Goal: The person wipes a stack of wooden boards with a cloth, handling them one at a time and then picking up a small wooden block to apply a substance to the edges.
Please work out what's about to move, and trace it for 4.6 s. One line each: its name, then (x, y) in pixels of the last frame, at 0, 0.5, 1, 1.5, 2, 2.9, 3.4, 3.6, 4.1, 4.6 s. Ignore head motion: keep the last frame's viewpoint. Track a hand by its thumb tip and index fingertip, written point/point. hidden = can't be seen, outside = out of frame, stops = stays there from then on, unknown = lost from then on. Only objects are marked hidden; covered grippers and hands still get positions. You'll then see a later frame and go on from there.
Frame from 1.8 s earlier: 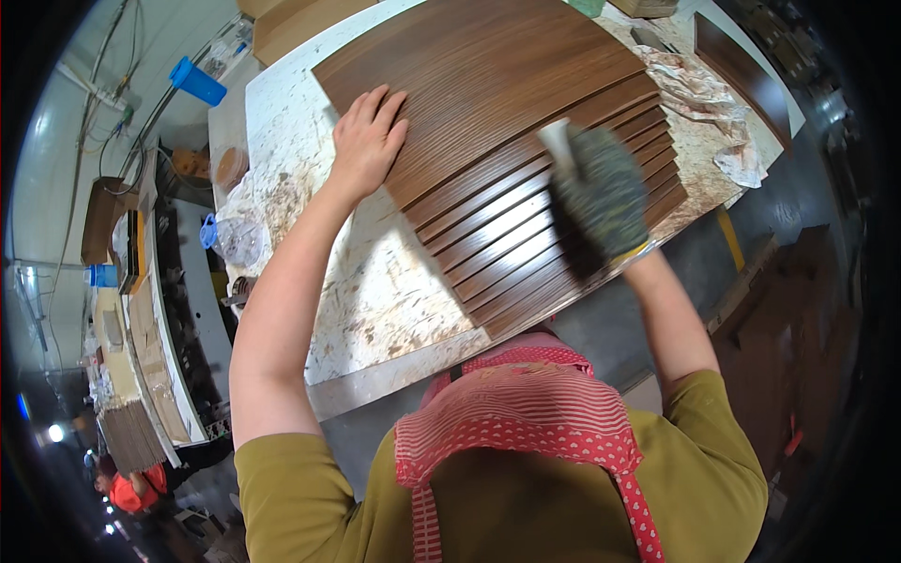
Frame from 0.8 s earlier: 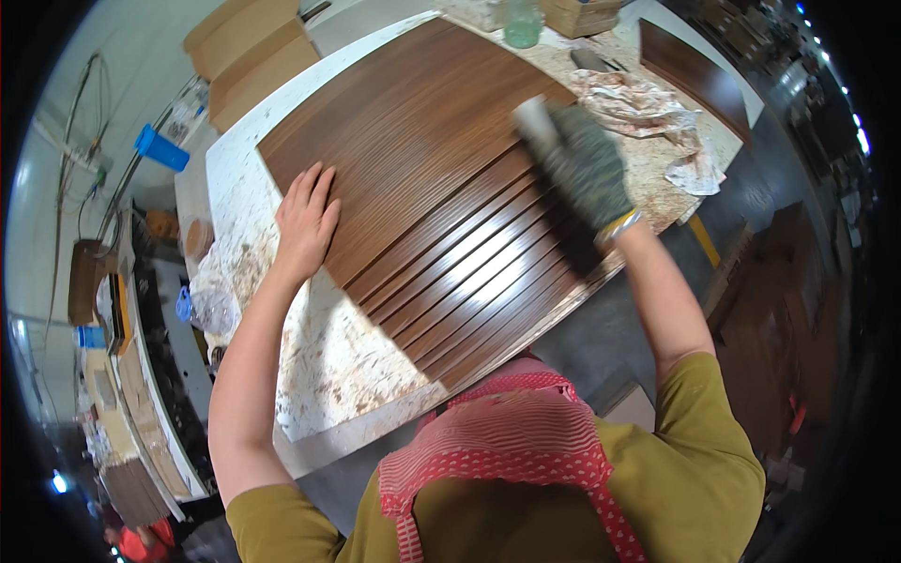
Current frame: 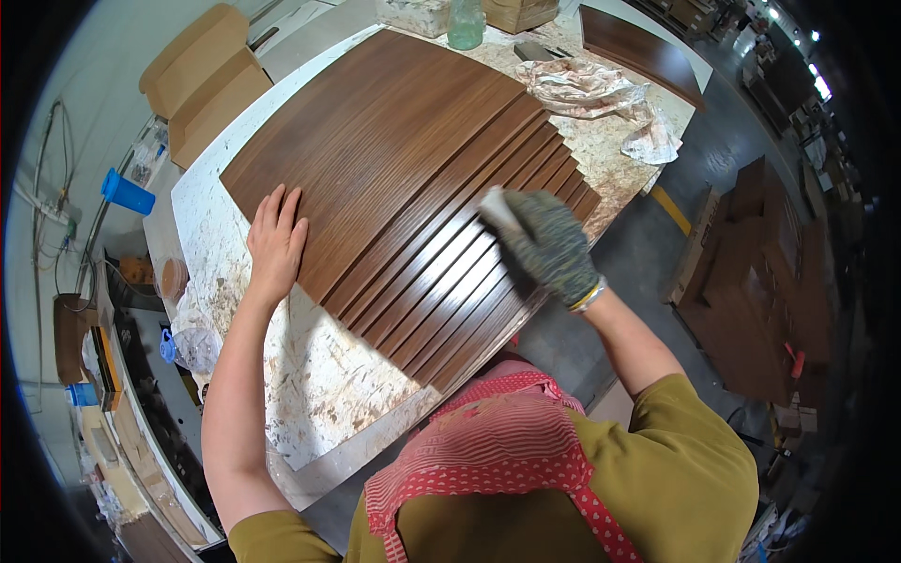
small pale sanding block: (497, 210) (564, 143) (574, 126) (314, 408) hidden hidden hidden hidden hidden hidden
stained white cloth: (597, 93) (597, 93) (597, 93) (597, 93) (597, 93) (566, 92) (334, 185) (355, 204) (525, 83) (592, 104)
left hand: (302, 222)/(293, 192) (297, 225)/(289, 194) (297, 233)/(290, 199) (316, 231)/(312, 214) (313, 248)/(303, 230) (305, 209)/(291, 181) (318, 203)/(301, 170) (322, 211)/(309, 170) (308, 204)/(299, 174) (306, 208)/(294, 179)
right hand: (502, 231)/(507, 194) (565, 164)/(569, 136) (584, 135)/(586, 116) (332, 416)/(314, 395) (289, 426)/(275, 412) (593, 95)/(602, 86) (394, 231)/(356, 225) (346, 297)/(318, 286) (542, 100)/(518, 89) (594, 142)/(596, 116)

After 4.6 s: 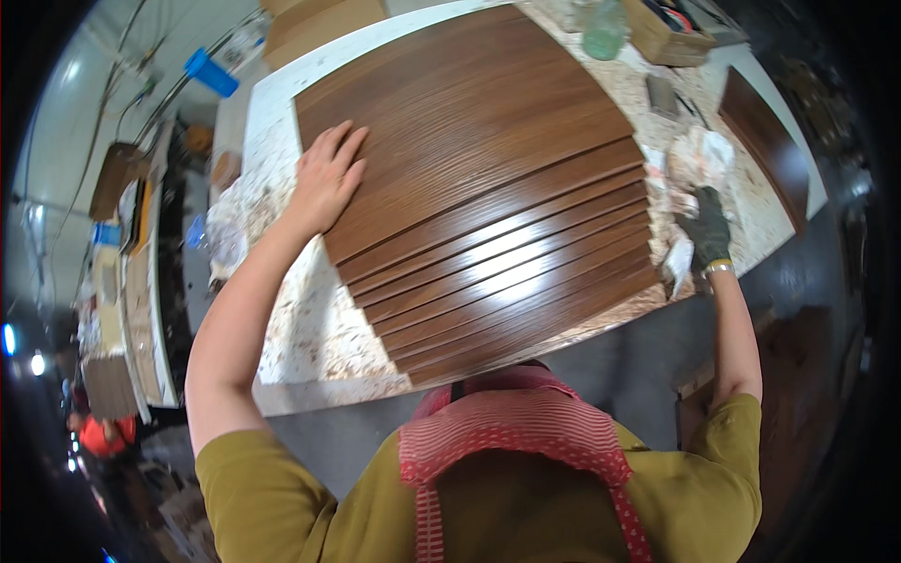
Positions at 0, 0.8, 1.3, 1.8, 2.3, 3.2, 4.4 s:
stained white cloth: (694, 176) (334, 272) (392, 235) (531, 291) (549, 181) (700, 206) (599, 235)
left hand: (360, 166)/(360, 132) (381, 162)/(379, 126) (379, 153)/(378, 119) (392, 147)/(390, 115) (366, 156)/(367, 124) (367, 156)/(364, 125) (407, 147)/(411, 113)
right hand: (678, 215)/(693, 189) (344, 322)/(321, 287) (418, 287)/(409, 238) (601, 265)/(593, 248) (517, 234)/(509, 195) (733, 173)/(731, 151) (626, 191)/(634, 158)

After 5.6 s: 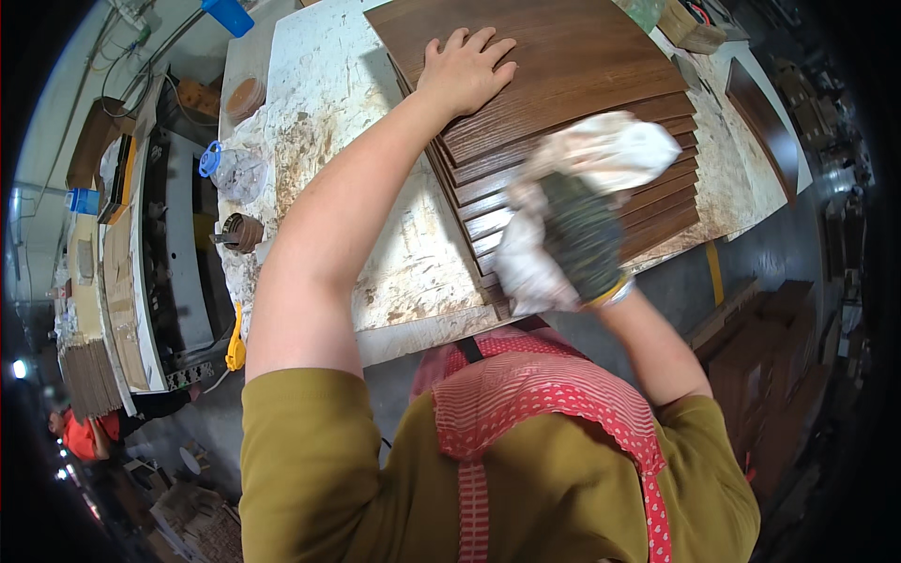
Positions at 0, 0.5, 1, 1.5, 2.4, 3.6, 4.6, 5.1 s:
stained white cloth: (570, 183) (510, 167) (696, 177) (694, 159) (608, 167) (712, 203) (476, 263) (593, 225)
left hand: (509, 68)/(506, 40) (494, 73)/(492, 44) (481, 76)/(484, 49) (474, 76)/(475, 50) (494, 70)/(494, 41) (481, 68)/(481, 40) (508, 63)/(502, 38) unknown
right hand: (546, 216)/(537, 187) (516, 220)/(514, 182) (697, 153)/(696, 127) (694, 169)/(690, 145) (543, 232)/(541, 199) (711, 186)/(710, 170) (470, 334)/(453, 305) (620, 254)/(619, 228)

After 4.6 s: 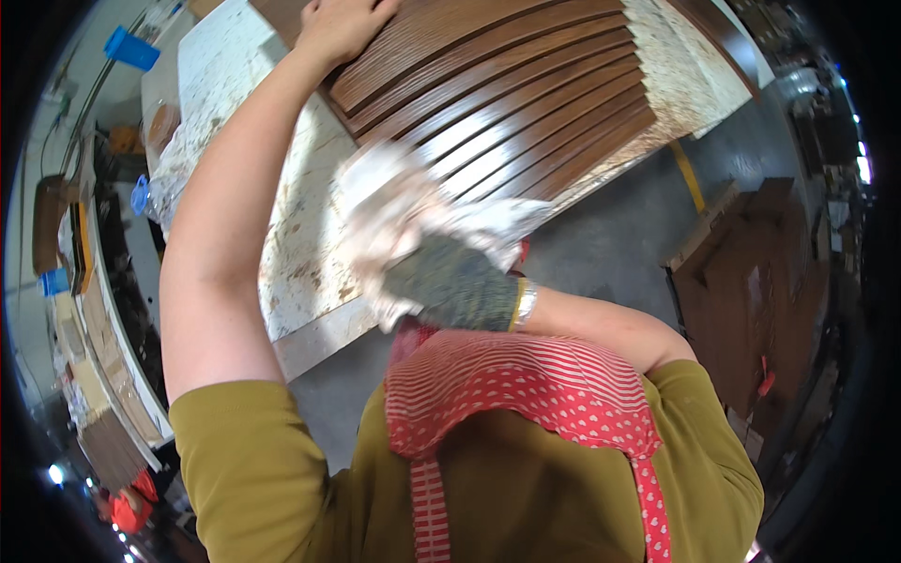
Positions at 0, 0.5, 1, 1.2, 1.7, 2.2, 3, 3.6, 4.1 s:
stained white cloth: (408, 218) (535, 146) (601, 97) (681, 107) (663, 92) (637, 111) (408, 283) (425, 304) (432, 295)
right hand: (422, 297)/(394, 271) (573, 171)/(566, 143) (604, 141)/(595, 114) (675, 112)/(677, 93) (653, 133)/(654, 100) (627, 143)/(629, 117) (438, 336)/(414, 310) (480, 311)/(456, 283) (457, 308)/(451, 286)

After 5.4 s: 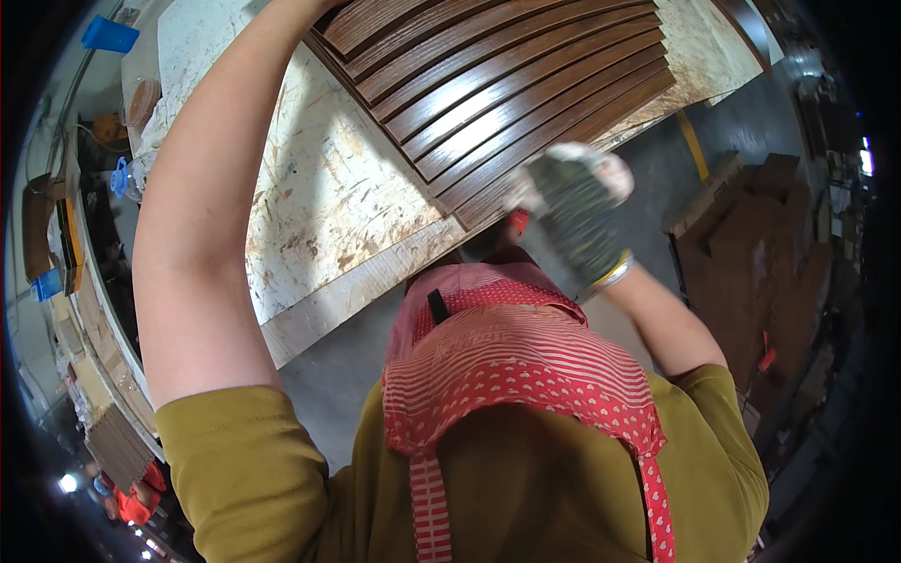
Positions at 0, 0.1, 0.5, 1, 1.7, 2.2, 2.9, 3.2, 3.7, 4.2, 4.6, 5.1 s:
stained white cloth: (570, 172) (538, 191) (513, 214) (554, 167) (662, 134) (597, 148) (654, 116) (662, 131) (653, 130) (579, 159) (542, 195) (525, 195)
right hand: (535, 198)/(529, 176) (500, 226)/(493, 203) (484, 242)/(479, 216) (525, 200)/(514, 172) (679, 111)/(674, 80) (556, 196)/(540, 162) (633, 125)/(618, 103) (677, 99)/(672, 78) (598, 166)/(589, 141) (536, 208)/(522, 175) (512, 236)/(496, 222) (562, 170)/(521, 142)

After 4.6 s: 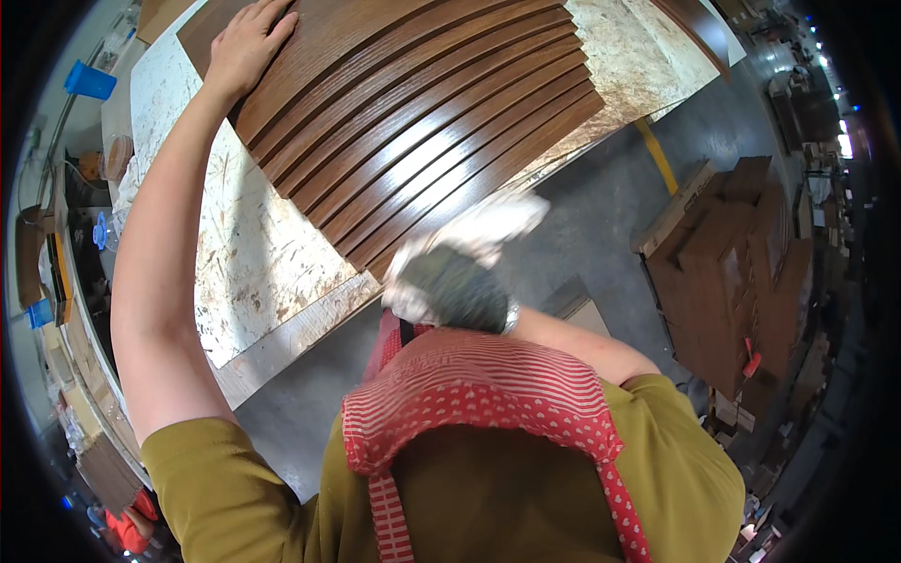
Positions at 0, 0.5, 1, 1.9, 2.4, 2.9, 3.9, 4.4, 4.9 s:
stained white cloth: (458, 242) (436, 245) (420, 249) (400, 251) (390, 276) (401, 283) (454, 235) (599, 133) (597, 106)
left hand: (286, 23)/outside (297, 14)/outside (307, 11)/outside (306, 13)/outside (305, 14)/outside (302, 18)/outside (294, 22)/outside (284, 30)/(279, 7) (276, 35)/(273, 9)
right hand: (430, 284)/(412, 273) (468, 218)/(431, 194) (400, 287)/(379, 287) (354, 311)/(337, 287) (364, 314)/(353, 288) (359, 327)/(361, 313) (457, 248)/(410, 235) (596, 124)/(592, 105) (547, 140)/(538, 118)

